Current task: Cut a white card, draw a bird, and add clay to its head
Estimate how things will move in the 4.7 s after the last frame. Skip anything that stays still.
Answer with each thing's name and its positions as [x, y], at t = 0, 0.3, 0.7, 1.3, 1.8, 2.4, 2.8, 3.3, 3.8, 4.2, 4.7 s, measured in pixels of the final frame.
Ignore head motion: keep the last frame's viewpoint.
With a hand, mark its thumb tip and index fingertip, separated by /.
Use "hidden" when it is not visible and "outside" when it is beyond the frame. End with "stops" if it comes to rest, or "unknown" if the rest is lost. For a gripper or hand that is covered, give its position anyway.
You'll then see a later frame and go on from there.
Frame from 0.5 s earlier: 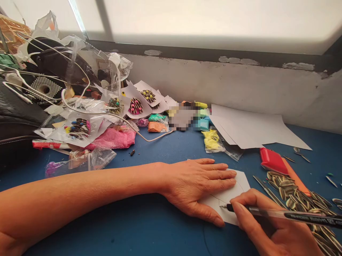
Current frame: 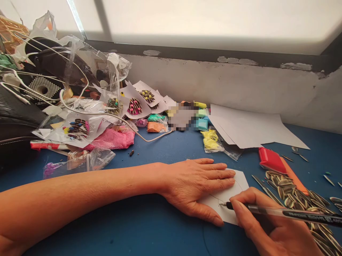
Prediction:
black and clear pen: hidden hidden [281, 208] [292, 208] [294, 207] [289, 207] [289, 207] [290, 205] [290, 205] [289, 204] [289, 200]

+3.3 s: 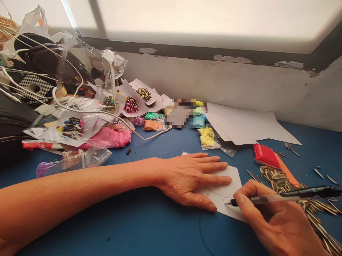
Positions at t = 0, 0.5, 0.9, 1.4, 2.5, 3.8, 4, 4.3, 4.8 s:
black and clear pen: [282, 197] [283, 197] [282, 196] [281, 192] [261, 197] [261, 197] hidden hidden hidden
right hand: [235, 192]/[242, 213] [237, 191]/[243, 213] [237, 190]/[243, 211] [236, 188]/[240, 208] [266, 187]/[238, 170] [264, 186]/[237, 170] [263, 186]/[236, 173] [260, 187]/[237, 173] [259, 190]/[235, 178]

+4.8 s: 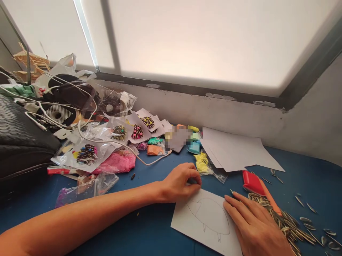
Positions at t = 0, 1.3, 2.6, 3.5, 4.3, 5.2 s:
yellow clay in clear wrapper: [203, 163] [220, 189] [215, 185] [220, 184] [221, 183] [219, 188]
left hand: [196, 184]/[199, 184] [229, 182]/[216, 183] [224, 164]/[215, 183] [227, 169]/[216, 181] [228, 181]/[224, 185] [232, 176]/[226, 198]
right hand: [242, 216]/[223, 204] [233, 192]/[226, 194] [230, 185]/[224, 198] [234, 185]/[232, 198] [232, 188]/[233, 189] [225, 198]/[219, 193]

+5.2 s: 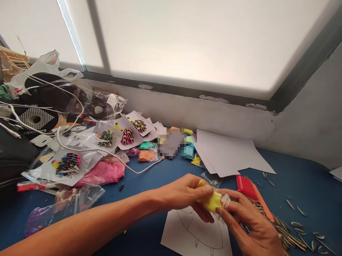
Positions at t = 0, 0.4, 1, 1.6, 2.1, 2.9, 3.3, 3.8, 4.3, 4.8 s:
yellow clay in clear wrapper: [212, 199] [211, 195] [213, 190] [212, 193] [210, 197] [214, 197] [213, 197] [214, 199] [212, 201] [215, 198]
left hand: [225, 190]/[219, 211] [227, 195]/[223, 202] [215, 171]/[212, 189] [221, 197]/[214, 194] [223, 202]/[207, 197] [221, 196]/[211, 199] [219, 208]/[209, 194] [224, 207]/[206, 196] [224, 206]/[205, 196] [215, 195]/[208, 190]
right hand: [219, 209]/[213, 203] [219, 207]/[210, 190] [222, 205]/[215, 190] [217, 209]/[209, 193] [215, 213]/[206, 209] [217, 207]/[209, 192] [217, 208]/[210, 196] [215, 210]/[210, 204] [211, 210]/[204, 199] [217, 209]/[215, 201]

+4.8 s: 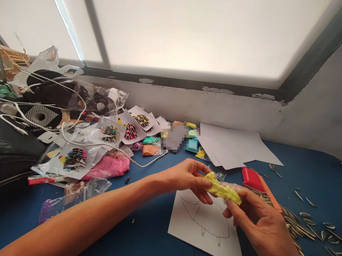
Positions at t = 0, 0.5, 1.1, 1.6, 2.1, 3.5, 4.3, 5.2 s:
yellow clay in clear wrapper: [222, 189] [222, 193] [221, 192] [220, 190] [215, 186] [210, 179] [214, 180] [209, 192]
left hand: [223, 186]/[215, 182] [227, 194]/[218, 184] [226, 187]/[216, 186] [228, 196]/[214, 182] [227, 196]/[228, 189] [230, 192]/[218, 180] [235, 188]/[222, 178] [232, 181]/[220, 188]
right hand: [224, 200]/[222, 192] [221, 203]/[213, 194] [221, 202]/[213, 193] [223, 199]/[213, 192] [225, 204]/[213, 194] [223, 203]/[215, 186] [220, 198]/[219, 199] unknown

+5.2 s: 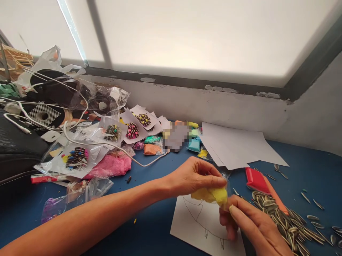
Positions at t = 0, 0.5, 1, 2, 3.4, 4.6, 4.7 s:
yellow clay in clear wrapper: [213, 193] [225, 183] [218, 188] [223, 188] [218, 200] [219, 195] [218, 196]
left hand: [237, 182]/[224, 189] [230, 179]/[213, 179] [231, 193]/[223, 188] [228, 189]/[225, 190] [244, 204]/[224, 201] [242, 206]/[228, 197] [245, 207]/[228, 198]

